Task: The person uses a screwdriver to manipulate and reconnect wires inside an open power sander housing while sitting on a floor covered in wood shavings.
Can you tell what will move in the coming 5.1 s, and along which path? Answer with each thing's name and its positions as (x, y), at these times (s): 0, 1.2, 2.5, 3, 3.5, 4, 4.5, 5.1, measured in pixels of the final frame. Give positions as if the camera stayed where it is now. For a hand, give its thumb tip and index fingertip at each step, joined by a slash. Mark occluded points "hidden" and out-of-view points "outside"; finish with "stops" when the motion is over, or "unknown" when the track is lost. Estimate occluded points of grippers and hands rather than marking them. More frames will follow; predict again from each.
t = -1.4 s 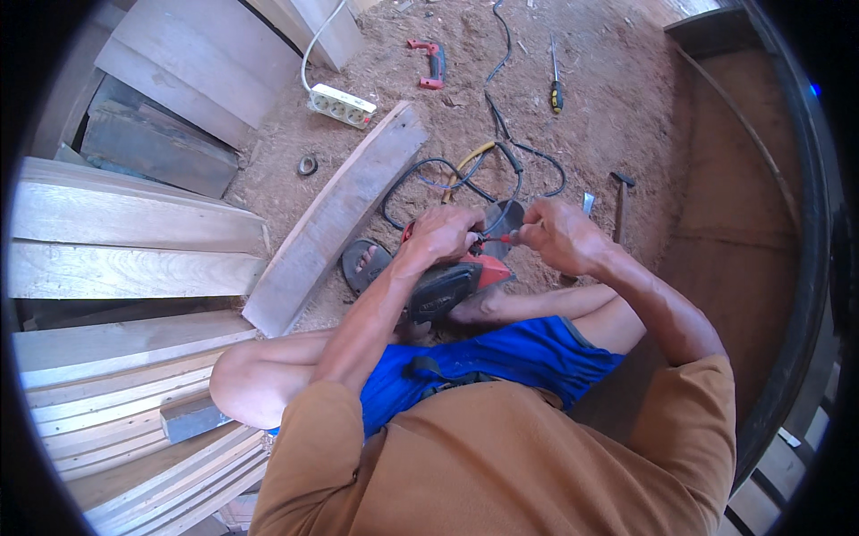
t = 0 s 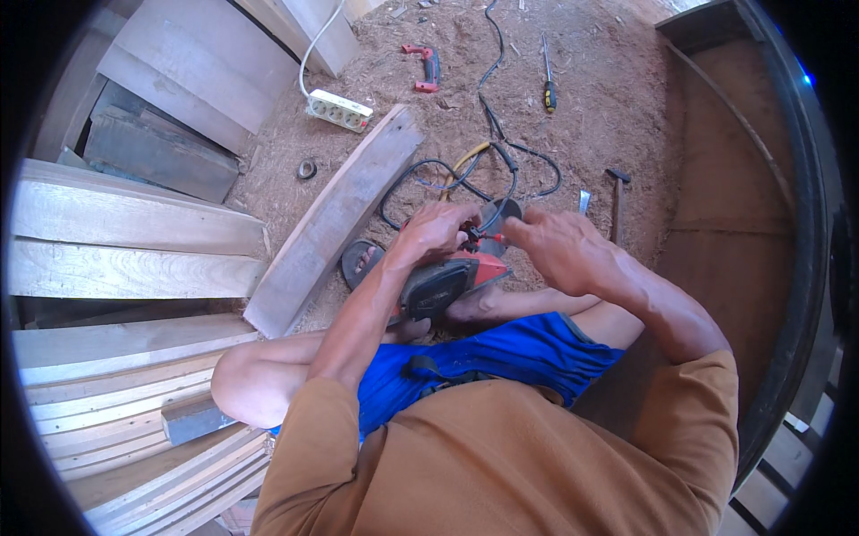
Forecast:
red-handled screwdriver: (499, 237) (504, 235) (514, 210) (480, 202) (535, 209) (518, 251) (526, 226) (526, 226)
left hand: (463, 235)/(473, 220) (467, 234)/(472, 225) (461, 228)/(469, 217) (450, 207)/(456, 206) (445, 198)/(443, 217) (416, 236)/(428, 217) (411, 222)/(421, 219) (419, 244)/(419, 217)
right hand: (534, 251)/(521, 234) (528, 239)/(524, 227) (518, 239)/(521, 232) (480, 229)/(493, 231) (524, 224)/(528, 233) (514, 218)/(521, 214) (419, 224)/(421, 217) (420, 225)/(425, 220)

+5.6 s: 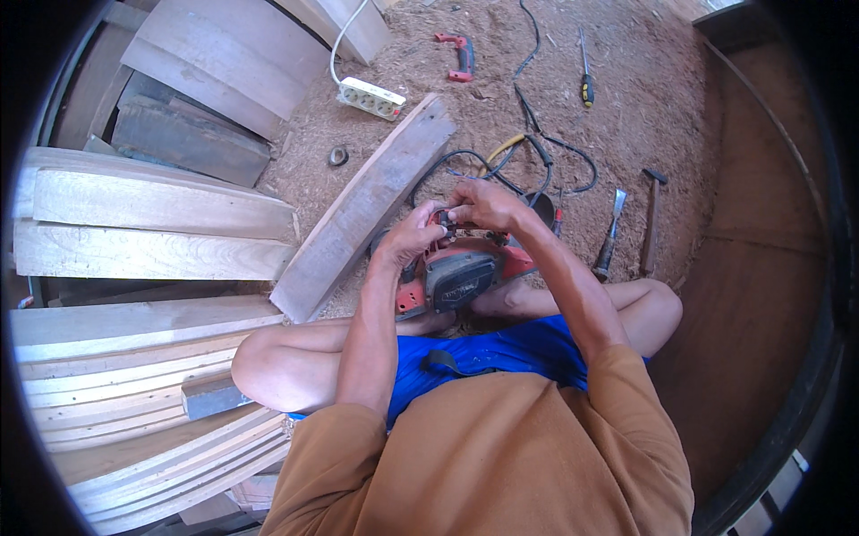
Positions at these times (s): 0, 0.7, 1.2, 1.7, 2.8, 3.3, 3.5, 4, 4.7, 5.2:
left hand: (447, 229)/(452, 213) (446, 215)/(451, 213) (448, 218)/(452, 217) (449, 217)/(452, 218) (432, 207)/(443, 212) (430, 203)/(447, 211) (438, 206)/(451, 211) (447, 215)/(457, 210) (443, 214)/(451, 210) (460, 200)/(451, 213)
right hand: (450, 218)/(455, 211) (457, 222)/(458, 212) (462, 226)/(462, 212) (462, 224)/(460, 210) (456, 227)/(457, 209) (462, 226)/(462, 209) (457, 224)/(457, 209) (453, 217)/(456, 205) (468, 204)/(465, 191) (551, 216)/(557, 216)

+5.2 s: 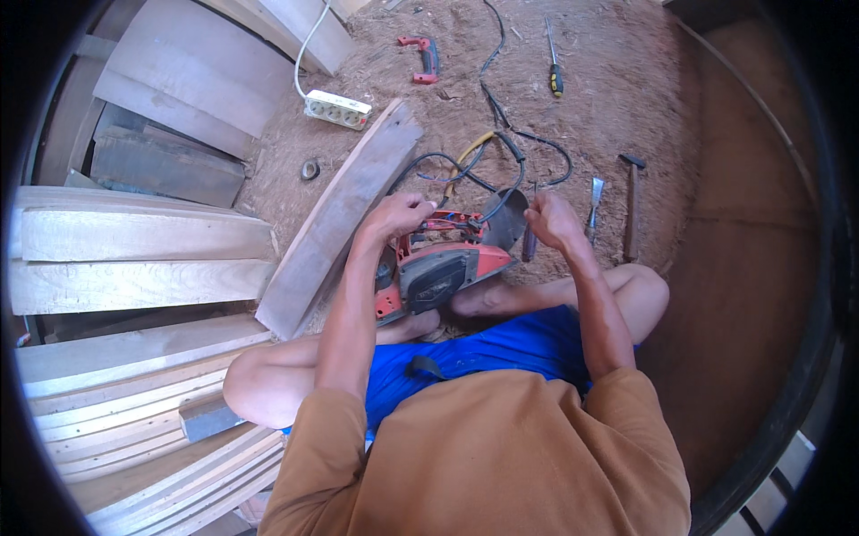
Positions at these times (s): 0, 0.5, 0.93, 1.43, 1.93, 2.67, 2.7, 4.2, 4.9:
left hand: (430, 204)/(424, 218) (465, 225)/(454, 217) (461, 224)/(452, 217) (461, 225)/(455, 218) (465, 226)/(456, 221) (458, 231)/(457, 220) (457, 232)/(456, 220) (454, 228)/(469, 218) (454, 225)/(463, 215)
right hand: (525, 212)/(532, 211) (482, 230)/(486, 228) (493, 212)/(492, 214) (539, 188)/(539, 185) (527, 186)/(527, 184) (533, 187)/(534, 184) (533, 185)/(535, 183) (482, 224)/(483, 219) (482, 218)/(481, 213)

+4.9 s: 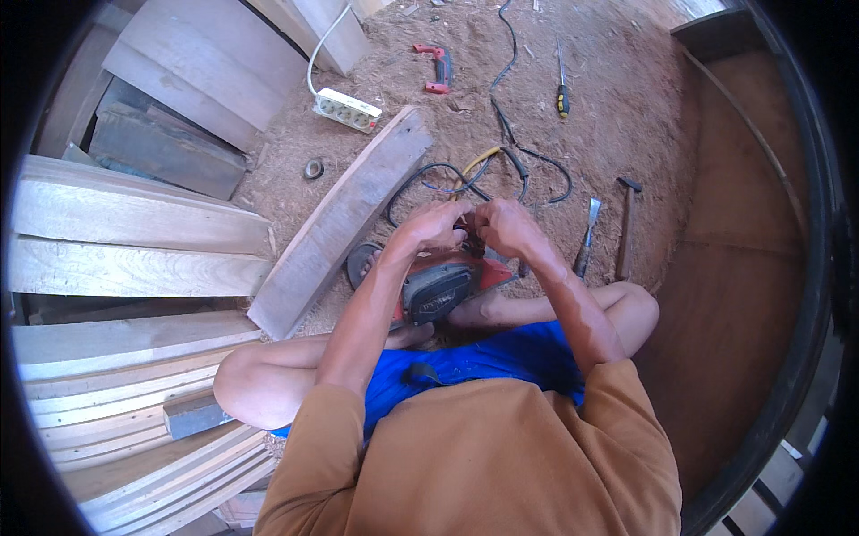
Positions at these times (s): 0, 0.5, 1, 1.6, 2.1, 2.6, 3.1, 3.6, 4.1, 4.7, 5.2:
red and black power sander: (438, 283) (435, 284) (436, 283) (449, 298) (448, 299) (443, 293) (442, 291) (438, 281) stops
red-handled screwdriver: (522, 268) (522, 268) (522, 268) (522, 268) (522, 268) (522, 268) (522, 268) (530, 240) (544, 231) (528, 249) (516, 244)
left hand: (458, 236)/(466, 226) (462, 237)/(465, 232) (463, 236)/(462, 227) (472, 247)/(465, 238) (472, 247)/(468, 235) (460, 233)/(458, 225) (457, 226)/(457, 221) (457, 231)/(460, 214) stops
right hand: (486, 230)/(485, 226) (484, 230)/(482, 225) (482, 231)/(481, 228) (495, 248)/(500, 247) (494, 250)/(499, 245) (482, 242)/(483, 230) (481, 242)/(482, 230) (525, 233)/(536, 229) (539, 250)/(546, 247) (566, 262)/(557, 236) (551, 253)/(540, 232)

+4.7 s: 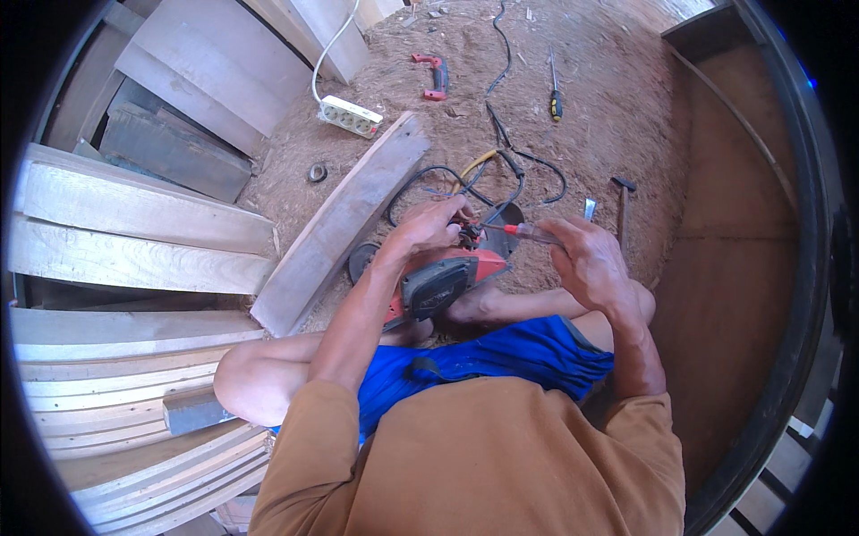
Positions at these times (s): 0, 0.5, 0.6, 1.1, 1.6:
red-handled screwdriver: (519, 232) (511, 228) (507, 226) (498, 225) (503, 237)
right hand: (560, 251)/(550, 227) (546, 244)/(534, 225) (539, 242)/(525, 221) (522, 232)/(524, 214) (530, 253)/(527, 239)

